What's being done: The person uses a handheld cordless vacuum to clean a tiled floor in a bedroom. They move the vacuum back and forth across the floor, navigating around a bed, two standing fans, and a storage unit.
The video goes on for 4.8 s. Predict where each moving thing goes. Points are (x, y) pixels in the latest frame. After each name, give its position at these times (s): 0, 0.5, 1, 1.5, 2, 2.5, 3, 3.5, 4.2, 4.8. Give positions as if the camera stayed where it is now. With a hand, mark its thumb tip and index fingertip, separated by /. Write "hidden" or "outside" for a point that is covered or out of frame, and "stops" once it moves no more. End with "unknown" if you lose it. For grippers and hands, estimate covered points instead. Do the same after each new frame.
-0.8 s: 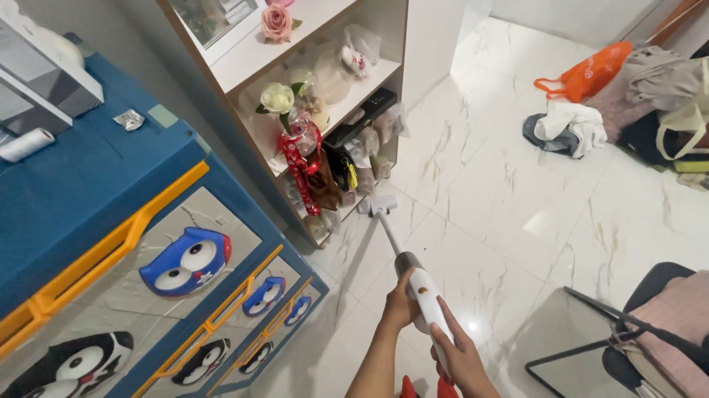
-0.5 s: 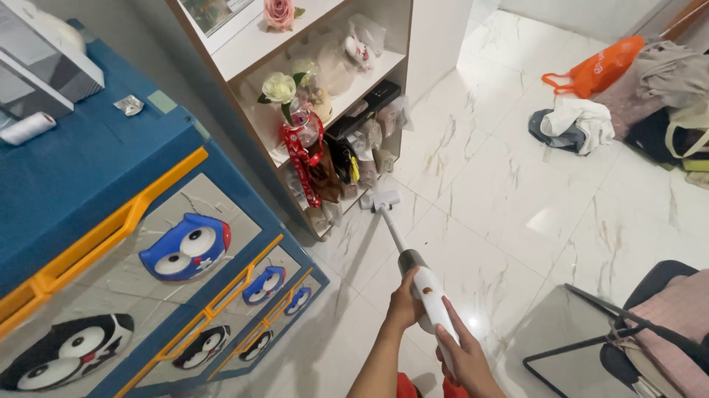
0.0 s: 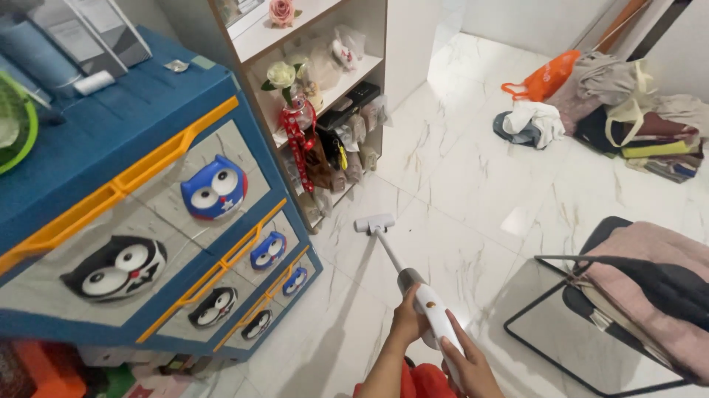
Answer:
white cordless stick vacuum: (418, 291) outside outside outside outside outside (525, 354) (518, 226) (527, 247) outside
left hand: (434, 307)/(421, 285) outside outside outside outside outside (538, 381)/(518, 343) (530, 247)/(509, 230) (541, 273)/(520, 249) outside
right hand: (443, 337)/(446, 310) outside outside outside unknown

